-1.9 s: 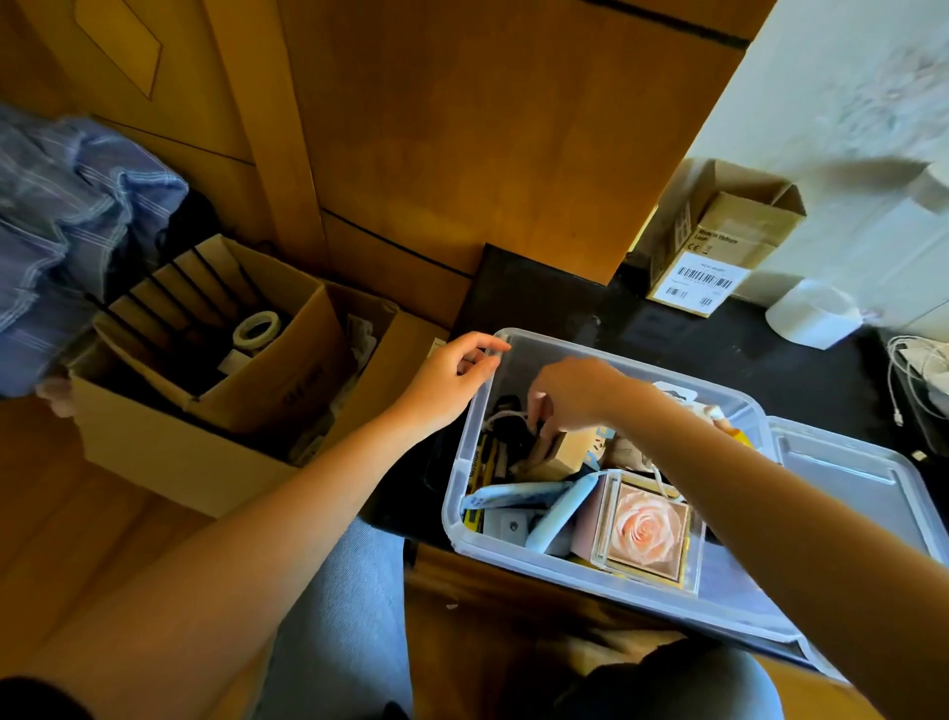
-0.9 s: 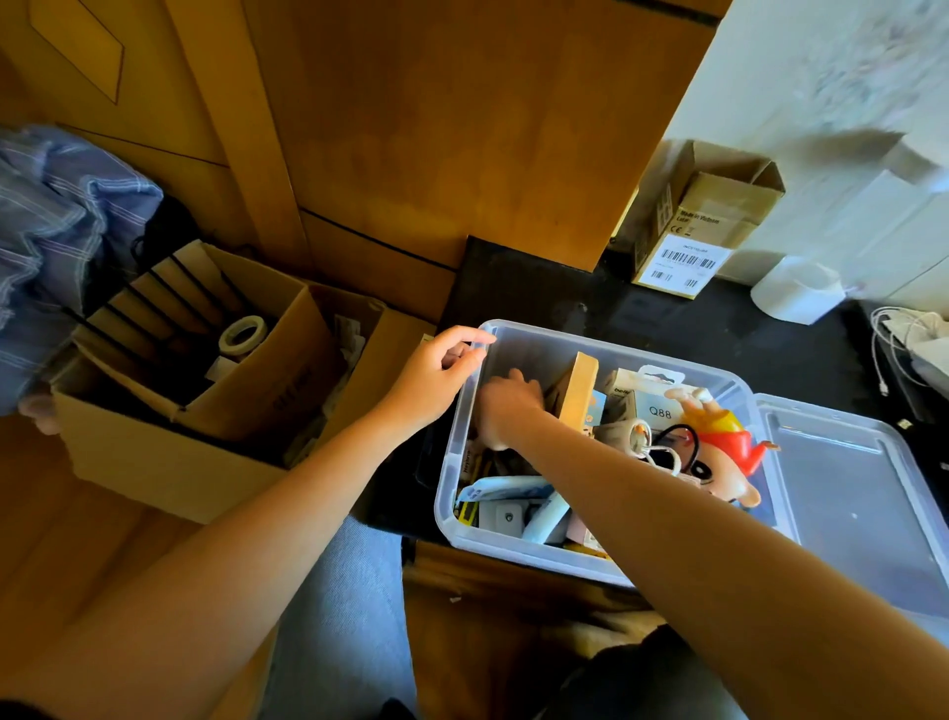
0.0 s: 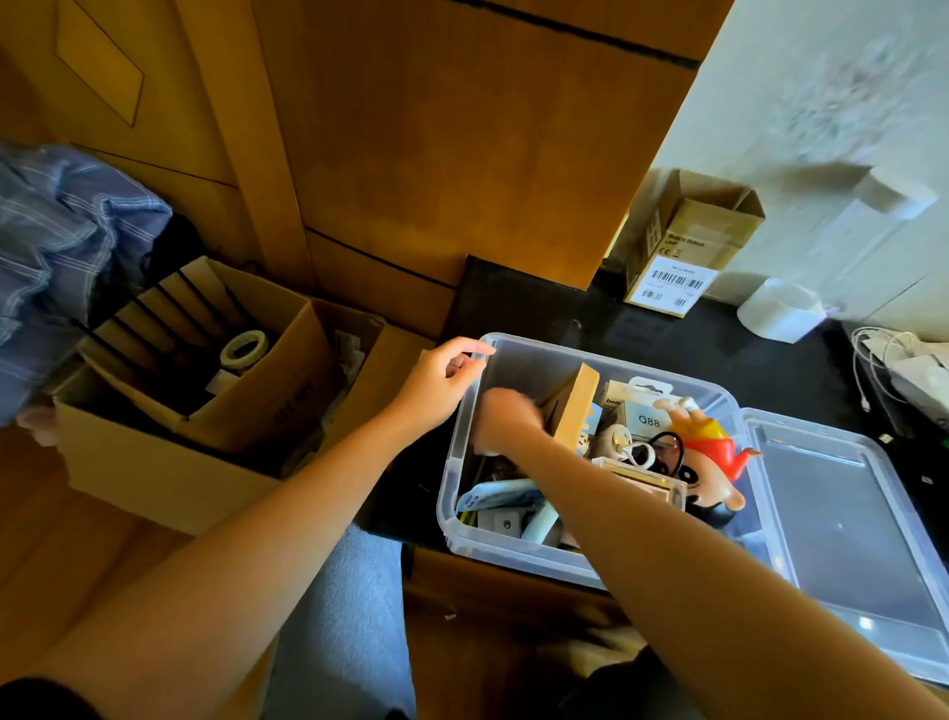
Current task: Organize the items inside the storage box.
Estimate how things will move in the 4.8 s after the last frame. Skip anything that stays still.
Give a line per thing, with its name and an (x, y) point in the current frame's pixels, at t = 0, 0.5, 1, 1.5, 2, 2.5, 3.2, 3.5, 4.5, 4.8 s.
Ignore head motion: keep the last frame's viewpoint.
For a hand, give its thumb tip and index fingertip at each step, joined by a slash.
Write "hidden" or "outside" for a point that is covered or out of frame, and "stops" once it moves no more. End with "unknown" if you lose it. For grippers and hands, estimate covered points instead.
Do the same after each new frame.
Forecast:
tan flat box: (572, 408) (572, 408) (572, 408) (572, 408) (572, 408) (563, 432) (559, 389) (530, 386) (505, 391) (503, 397)
blue panda carton: (592, 422) (592, 422) (592, 422) (592, 422) (592, 422) (592, 422) (574, 432) (569, 430) (553, 424) (567, 386)
bunch of white batteries: hidden (517, 356) (460, 341) (422, 341) (514, 369) (507, 362) hidden hidden (493, 374) (492, 375)
left hand: (480, 361)/(495, 354) (519, 360)/(503, 363) (465, 341)/(469, 335) (438, 335)/(446, 349) (511, 326)/(528, 348) (557, 362)/(527, 380) (542, 397)/(515, 388) (530, 379)/(499, 378) (520, 376)/(481, 364) (520, 374)/(483, 368)
right hand: (479, 429)/(485, 424) (516, 358)/(513, 369) (490, 406)/(491, 410) (485, 417)/(489, 410) (520, 348)/(524, 359) (590, 409)/(587, 414) (545, 441)/(554, 403) (557, 438)/(580, 425) (535, 434)/(556, 422) (568, 382)/(564, 336)

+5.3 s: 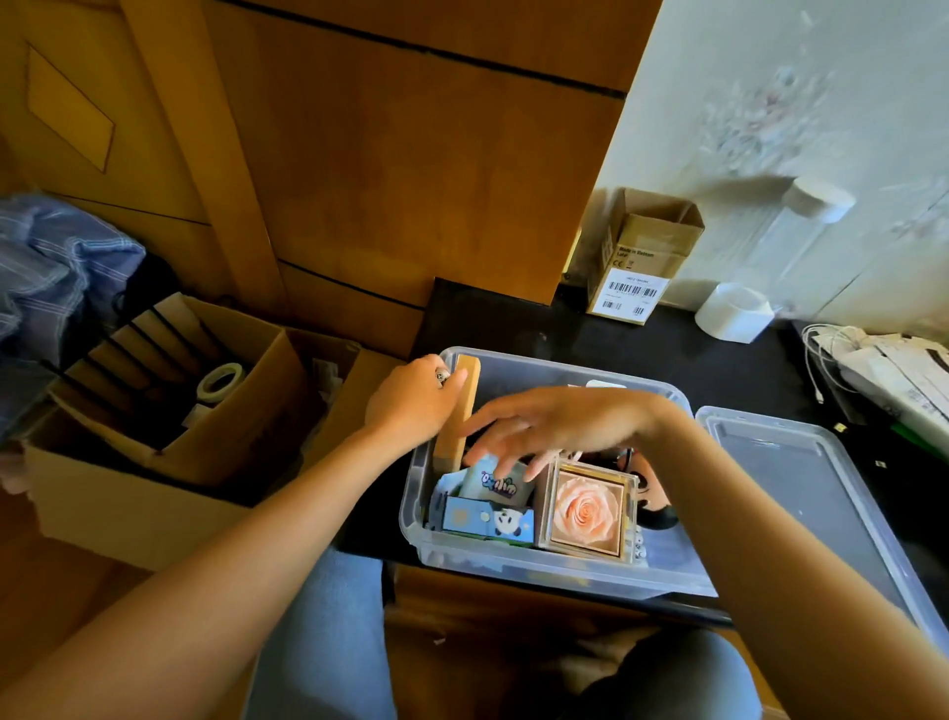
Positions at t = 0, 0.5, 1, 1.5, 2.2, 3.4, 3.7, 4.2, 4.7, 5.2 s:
tan flat box: (457, 411) (448, 448) stops
white gadget with loop strap: (565, 448) (565, 448) (565, 448) (565, 448) (565, 448) (556, 455) (555, 456) (536, 442) (536, 442) (526, 421)
bunch of white batteries: (442, 374) (470, 341) (477, 349) (480, 345) (470, 371) (453, 374) (455, 376) (476, 378) (449, 355) (458, 369)
left hand: (462, 361)/(444, 387) (485, 330)/(490, 336) (495, 341)/(501, 347) (495, 337)/(498, 326) (487, 334)/(488, 355) (465, 350)/(474, 360) (466, 355)/(474, 363) (469, 345)/(488, 350) (480, 350)/(477, 351) (477, 365)/(480, 362)
right hand: (492, 451)/(463, 445) (510, 447)/(514, 448) (520, 454)/(509, 443) (502, 375)/(512, 374) (514, 421)/(515, 417) (516, 432)/(516, 426) (515, 445)/(517, 437) (486, 348)/(488, 361) (525, 406)/(539, 421) (530, 388)/(537, 398)

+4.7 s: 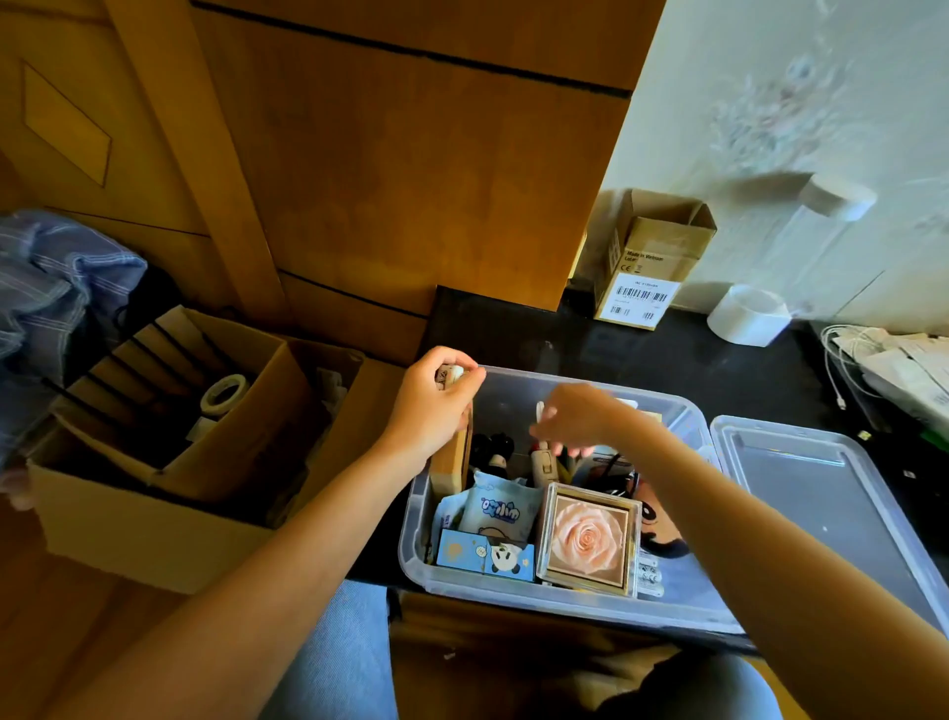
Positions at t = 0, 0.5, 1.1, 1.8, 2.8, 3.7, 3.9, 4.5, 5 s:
light blue wipes packet: (500, 508) (500, 508) (492, 511) (519, 451) (534, 443) stops
light blue wipes packet: (448, 515) (448, 515) (448, 515) (502, 419) (521, 414) stops
white gadget with loop strap: (544, 465) (532, 442) (512, 424) hidden hidden hidden hidden hidden hidden
bunch of white batteries: (449, 376) (459, 390) (463, 391) (465, 392) (457, 391) (459, 394) (454, 387) (507, 436) (469, 387)
left hand: (481, 369)/(479, 370) (479, 385)/(482, 382) (482, 385)/(482, 384) (491, 394)/(488, 389) (481, 392)/(481, 392) (480, 396)/(482, 397) (479, 388)/(481, 391) (543, 393)/(531, 417) (488, 363)/(490, 365)
right hand: (531, 424)/(546, 439) (535, 405)/(544, 414) (499, 517)/(482, 470) (521, 416)/(534, 392) (495, 503)/(498, 490) (486, 452)/(502, 476) (499, 421)/(518, 469) (524, 413)/(521, 436) (542, 416)/(541, 420)

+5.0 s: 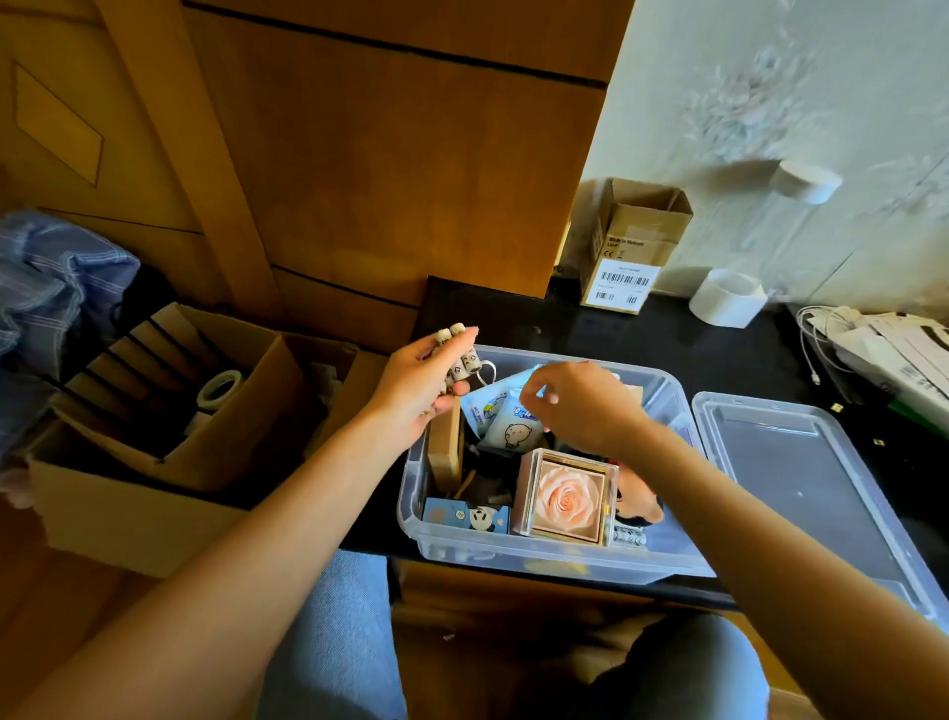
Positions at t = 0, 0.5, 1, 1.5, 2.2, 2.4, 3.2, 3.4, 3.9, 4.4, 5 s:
red and yellow cartoon figurine: (638, 491) (638, 491) (638, 491) (638, 491) (638, 491) (638, 491) (628, 410) (561, 397) (493, 414) stops
bunch of white batteries: (460, 359) (450, 374) (459, 371) (454, 376) (553, 409) (573, 413) (512, 391) (498, 354) (511, 370) (557, 389) (585, 423)
left hand: (477, 336)/(478, 339) (464, 355)/(461, 338) (473, 360)/(482, 352) (476, 355)/(474, 352) (590, 400)/(584, 397) (602, 406)/(594, 404) (538, 388)/(527, 382) (522, 350)/(512, 347) (537, 356)/(528, 359) (584, 389)/(575, 381) (626, 435)/(620, 422)
right hand: (529, 385)/(528, 391) (494, 480)/(491, 469) (505, 475)/(495, 467) (481, 475)/(480, 463) (580, 385)/(578, 395) (616, 384)/(617, 394) (646, 370)/(656, 372) (582, 371)/(593, 377) (602, 449)/(607, 448) (580, 445)/(587, 462) (620, 441)/(608, 436)

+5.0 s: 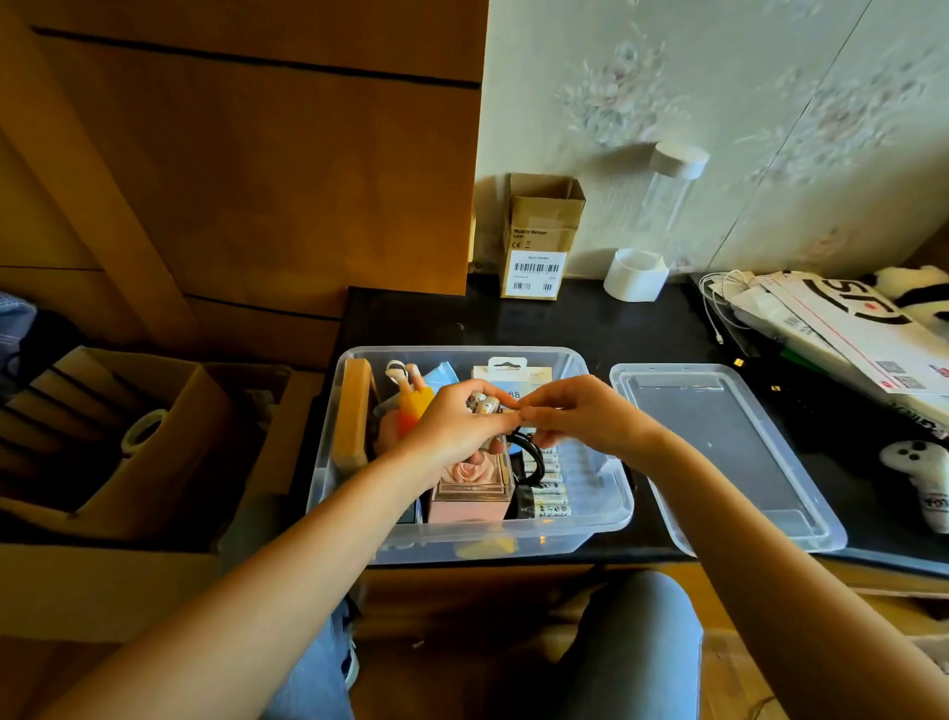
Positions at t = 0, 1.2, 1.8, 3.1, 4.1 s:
bunch of white batteries: (485, 405) (477, 391) (491, 413) (468, 401) (513, 392)
left hand: (523, 411)/(516, 400) (497, 397)/(503, 380) (507, 430)/(512, 405) (486, 408)/(489, 390) (533, 409)/(526, 408)
right hand: (519, 418)/(509, 414) (544, 521)/(556, 498) (500, 407)/(511, 433) (550, 513)/(542, 499) (551, 403)/(561, 412)

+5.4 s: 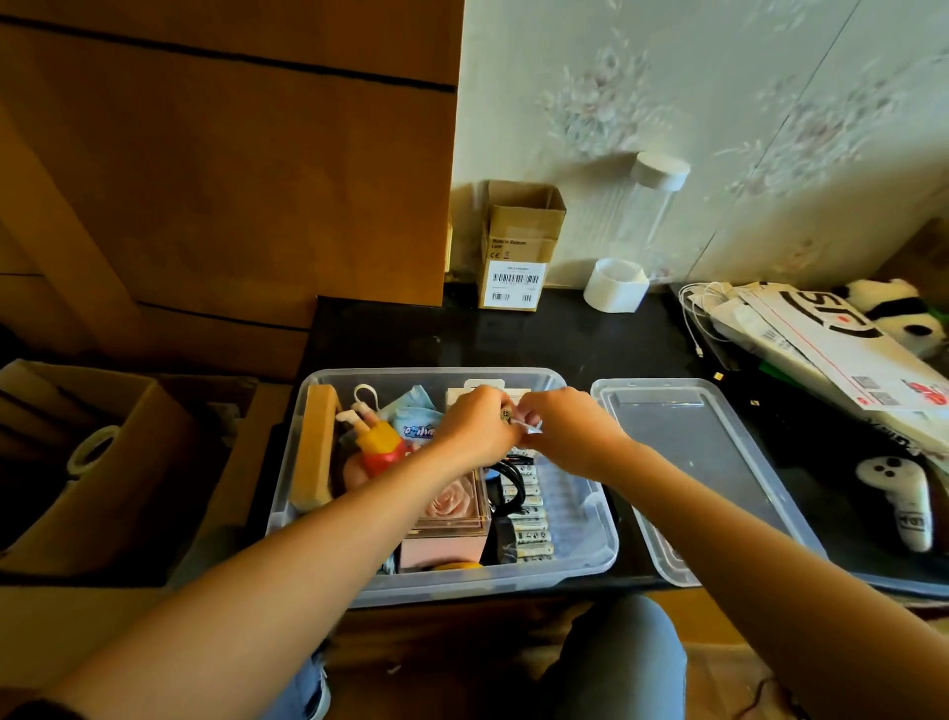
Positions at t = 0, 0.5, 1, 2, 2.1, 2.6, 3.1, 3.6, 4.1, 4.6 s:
bunch of white batteries: (513, 417) (474, 418) (467, 411) (478, 419) (468, 411) hidden hidden hidden hidden (488, 441)
left hand: (533, 422)/(517, 426) (486, 425)/(490, 418) (486, 423)/(485, 407) (480, 424)/(492, 415) (483, 410)/(487, 412) (490, 368)/(506, 424) (510, 367)/(510, 455) (456, 421)/(470, 427) (493, 440)/(483, 456) (487, 450)/(486, 448)
right hand: (509, 434)/(513, 416) (525, 437)/(522, 428) (526, 409)/(517, 413) (541, 441)/(541, 423) (539, 443)/(537, 426) (480, 440)/(480, 421) (482, 450)/(482, 437) (523, 454)/(537, 430) (525, 452)/(515, 421) (507, 455)/(502, 428)

